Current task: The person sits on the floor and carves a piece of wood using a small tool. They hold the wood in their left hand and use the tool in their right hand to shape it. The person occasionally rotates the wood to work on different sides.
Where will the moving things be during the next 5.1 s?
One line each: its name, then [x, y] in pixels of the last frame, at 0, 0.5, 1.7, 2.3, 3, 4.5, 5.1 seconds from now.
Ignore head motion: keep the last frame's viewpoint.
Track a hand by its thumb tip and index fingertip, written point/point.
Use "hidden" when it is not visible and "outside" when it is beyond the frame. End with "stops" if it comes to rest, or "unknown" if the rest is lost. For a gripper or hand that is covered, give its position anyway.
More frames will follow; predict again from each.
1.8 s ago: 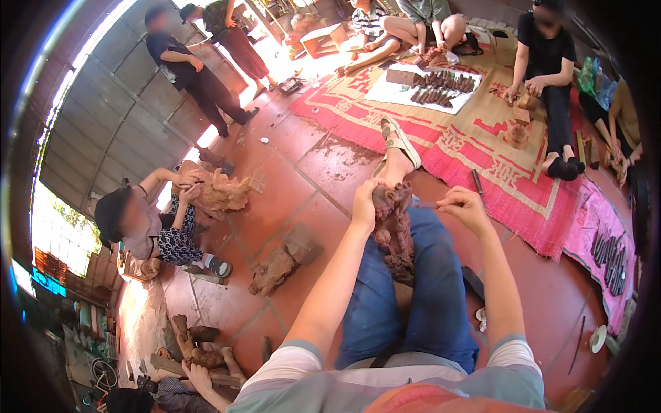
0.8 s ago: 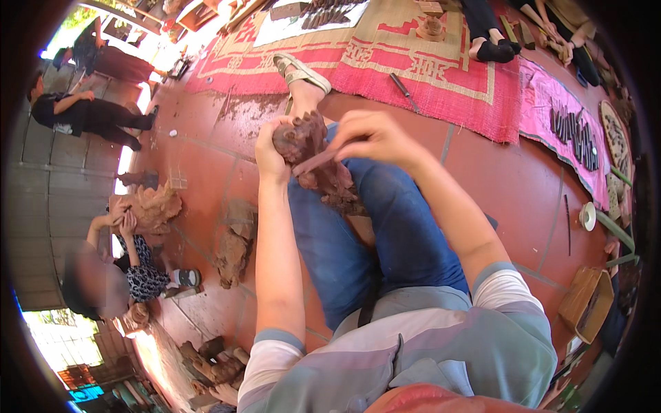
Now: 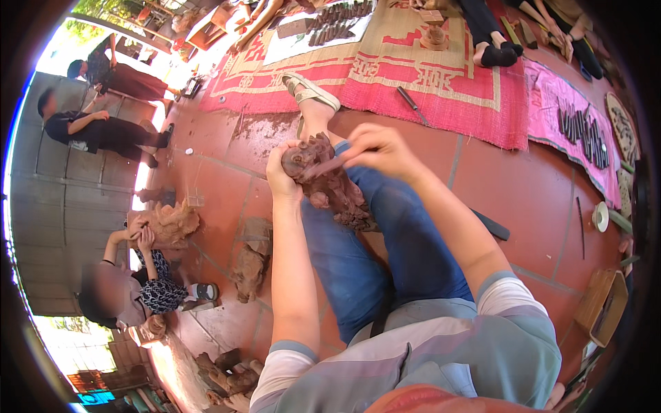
carved reddish-brown wooden figurine: [326, 181] [334, 182] [331, 188] [331, 182] [333, 179] [351, 215] [340, 194]
small flat brown shaping tool: [325, 166] [344, 154] [340, 168] [338, 143] [397, 145] [439, 170] [376, 188]
left hand: [279, 144]/[297, 142] [289, 141]/[306, 140] [289, 145]/[309, 145] [279, 146]/[299, 143] [281, 147]/[295, 143] [352, 229]/[342, 187] [350, 191]/[319, 169]
right hand: [353, 160]/[350, 153] [362, 147]/[361, 142] [364, 158]/[362, 152] [357, 147]/[355, 140] [409, 156]/[408, 154] [449, 189]/[445, 170] [400, 205]/[390, 190]

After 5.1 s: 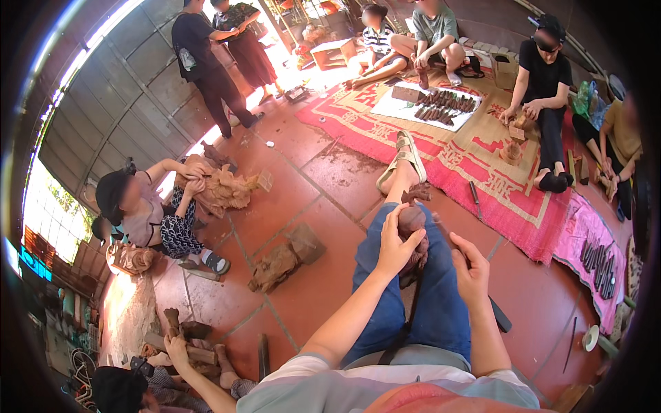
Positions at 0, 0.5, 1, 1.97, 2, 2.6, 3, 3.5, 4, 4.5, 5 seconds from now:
small flat brown shaping tool: [445, 231] [416, 217] [414, 210] [425, 215] [426, 218] [432, 240] [443, 224] [426, 227] [426, 228] [431, 238] [433, 248]
left hand: [422, 229]/[407, 205] [411, 228]/[404, 210] [420, 243]/[397, 200] [418, 242]/[396, 204] [417, 242]/[396, 204] [416, 239]/[396, 200] [416, 240]/[394, 202] [416, 241]/[396, 202] [419, 244]/[392, 202] [415, 250]/[393, 204] [412, 247]/[393, 204]
right hand: [456, 249]/[454, 236] [429, 233]/[426, 219] [428, 229]/[425, 217] [436, 232]/[430, 223] [436, 234]/[431, 226] [441, 249]/[440, 246] [452, 236]/[454, 234] [428, 230]/[428, 231] [438, 232]/[440, 233] [445, 243]/[446, 245] [445, 248]/[447, 248]

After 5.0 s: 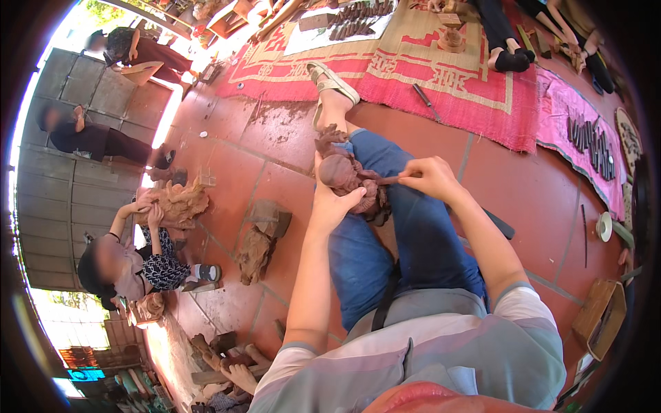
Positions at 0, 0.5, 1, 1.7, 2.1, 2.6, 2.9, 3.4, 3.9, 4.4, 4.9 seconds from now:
small flat brown shaping tool: [388, 181] [385, 180] [380, 171] [390, 184] [350, 154] [389, 161] [364, 164] [335, 157] [328, 161] [347, 157] [398, 145]
left hand: [361, 192]/[322, 153] [357, 197]/[338, 166] [363, 194]/[319, 152] [369, 188]/[326, 148] [364, 194]/[327, 150] [364, 196]/[325, 154] [359, 199]/[322, 158] [357, 205]/[326, 166] [361, 202]/[336, 167] [366, 199]/[328, 158] [363, 200]/[326, 160]
right hand: [403, 176]/[406, 175] [393, 182]/[396, 176] [400, 174]/[402, 173] [407, 181]/[411, 182] [366, 155]/[368, 150] [412, 165]/[414, 163] [379, 167]/[378, 164] [358, 162]/[356, 157] [351, 164]/[348, 156] [373, 159]/[372, 152] [418, 152]/[416, 148]

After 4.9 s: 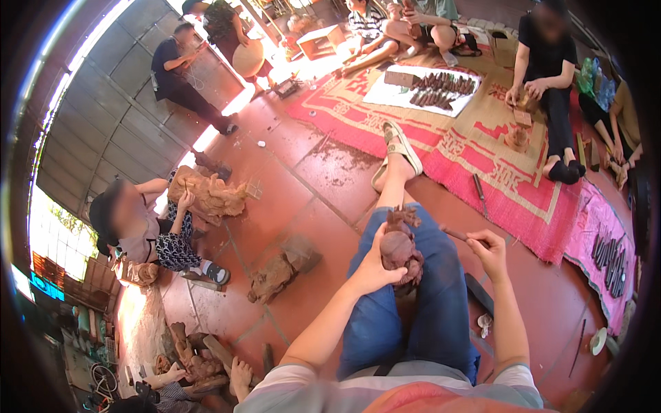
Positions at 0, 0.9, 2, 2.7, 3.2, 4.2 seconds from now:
small flat brown shaping tool: [454, 233] [399, 228] [473, 285] [477, 294] [477, 294] hidden
left hand: [406, 271]/[386, 223] [407, 269]/[389, 222] [350, 290]/[366, 293] [367, 309]/[350, 292] [376, 300]/[354, 285] [378, 302]/[358, 280]
right hand: [466, 244]/[466, 239] [419, 234]/[418, 227] [479, 298]/[483, 286] [468, 392]/[476, 380] [468, 385]/[474, 371] [482, 412]/[479, 399]

